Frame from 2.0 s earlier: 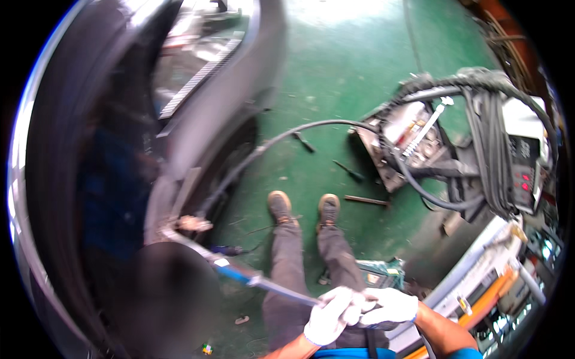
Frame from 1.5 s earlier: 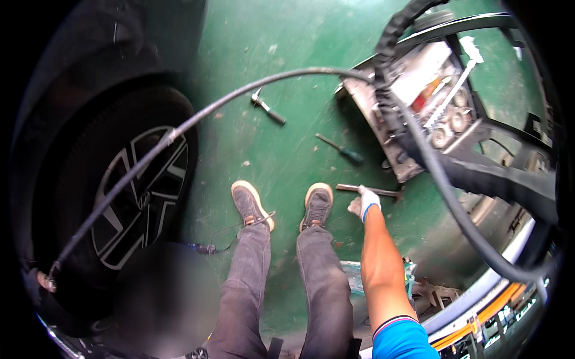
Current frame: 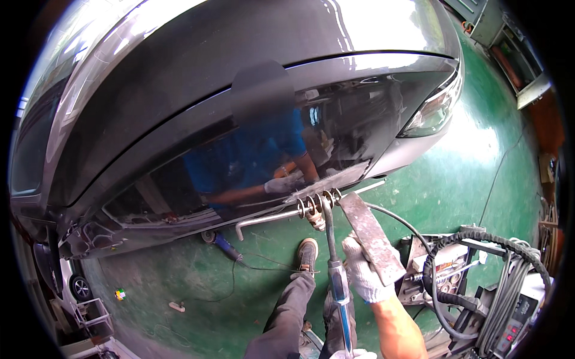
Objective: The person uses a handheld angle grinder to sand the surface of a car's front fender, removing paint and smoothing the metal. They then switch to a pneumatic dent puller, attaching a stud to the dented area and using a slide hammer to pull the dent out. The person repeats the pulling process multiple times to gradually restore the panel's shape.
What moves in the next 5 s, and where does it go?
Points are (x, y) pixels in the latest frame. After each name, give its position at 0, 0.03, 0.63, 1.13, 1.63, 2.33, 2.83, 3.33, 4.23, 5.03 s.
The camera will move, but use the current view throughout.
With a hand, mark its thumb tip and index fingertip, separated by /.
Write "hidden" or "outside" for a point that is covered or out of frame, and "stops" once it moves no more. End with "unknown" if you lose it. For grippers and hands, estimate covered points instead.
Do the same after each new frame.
slide hammer puller with hook and blue shaft: (340, 287) (340, 287) (342, 286) (337, 288) (316, 294) (310, 293) (333, 300) (334, 287) (340, 317) (312, 295)
steel body hammer: (370, 244) (368, 240) (377, 248) (346, 234) (297, 242) (324, 245) (340, 248) (353, 254) (337, 253) (361, 273)
left hand: outside outside (366, 358)/(369, 358) (365, 356)/(367, 357) (357, 354)/(358, 358) (360, 354)/outside (365, 352)/(367, 354) (364, 352)/(367, 353) (364, 351)/(366, 351) (357, 352)/(358, 356)
right hand: (344, 254)/(352, 236) (342, 252)/(350, 232) (337, 244)/(348, 219) (341, 244)/(348, 221) (338, 250)/(342, 234) (340, 244)/(343, 229) (339, 241)/(343, 226) (345, 235)/(348, 221) (346, 245)/(349, 226) (358, 269)/(364, 258)

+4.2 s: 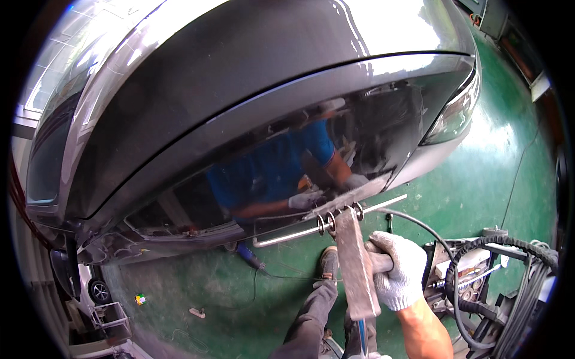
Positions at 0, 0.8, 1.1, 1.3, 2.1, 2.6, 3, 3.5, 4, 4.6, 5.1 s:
slide hammer puller with hook and blue shaft: (361, 328) (339, 305) (342, 305) (349, 307) (325, 305) (352, 313) (361, 307) (362, 313) (364, 318) (361, 312) (343, 314)
steel body hammer: (361, 263) (388, 283) (398, 306) (412, 317) (403, 312) hidden hidden hidden hidden hidden hidden
left hand: outside outside outside outside outside outside (370, 232)/(386, 233) (359, 231)/(377, 232) (358, 237)/(375, 235) (359, 250)/(369, 239) (242, 238)/(262, 242)
right hand: (371, 256)/(374, 237) (382, 280)/(388, 268) (390, 314)/(397, 311) (397, 329)/(402, 329) (408, 305)/(405, 305) outside outside outside outside outside outside

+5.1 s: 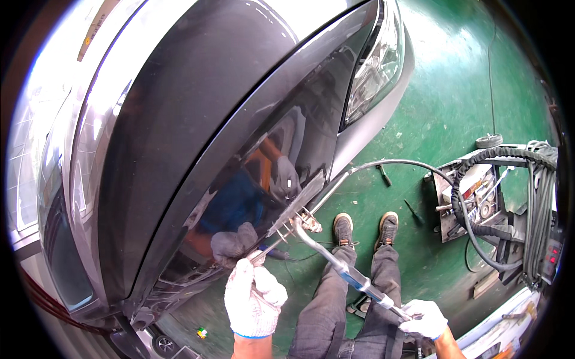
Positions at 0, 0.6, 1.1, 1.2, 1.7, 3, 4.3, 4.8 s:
slide hammer puller with hook and blue shaft: (358, 281) (429, 236) (428, 227) (399, 229) stops
L-shaped steel rod: (296, 226) (219, 296) (341, 295) (351, 303) (360, 322) (304, 301) (310, 301) (326, 256)
low teal metal stool: hidden (400, 313) (400, 313) (400, 313) (408, 321) (369, 329) stops
left hand: (237, 263)/(254, 259) (217, 312)/(226, 312) (315, 312)/(319, 314) (325, 321)/(330, 322) (329, 341)/(336, 338) (283, 308)/(286, 307) (288, 308)/(291, 307) (317, 267)/(318, 262)
right hand: (402, 328)/(404, 319) (389, 269)/(393, 273) (387, 256)/(389, 256) (385, 265)/(385, 265) (404, 304)/(405, 305) (316, 207)/(317, 207) (335, 229)/(329, 217) (312, 221)/(316, 209)

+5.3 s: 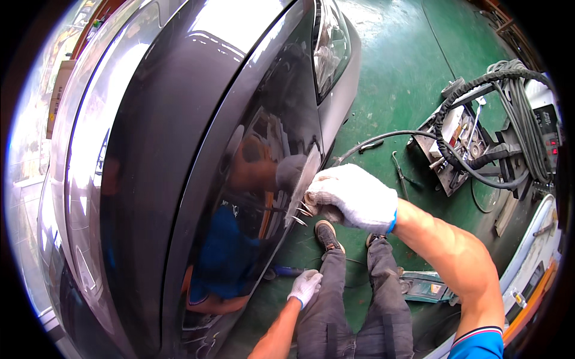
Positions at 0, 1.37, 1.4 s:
left hand: (321, 275)/(319, 272) (314, 234)/(335, 230) (314, 234)/(333, 231)
right hand: (311, 199)/(316, 202) (341, 260)/(340, 244) (342, 263)/(339, 245)

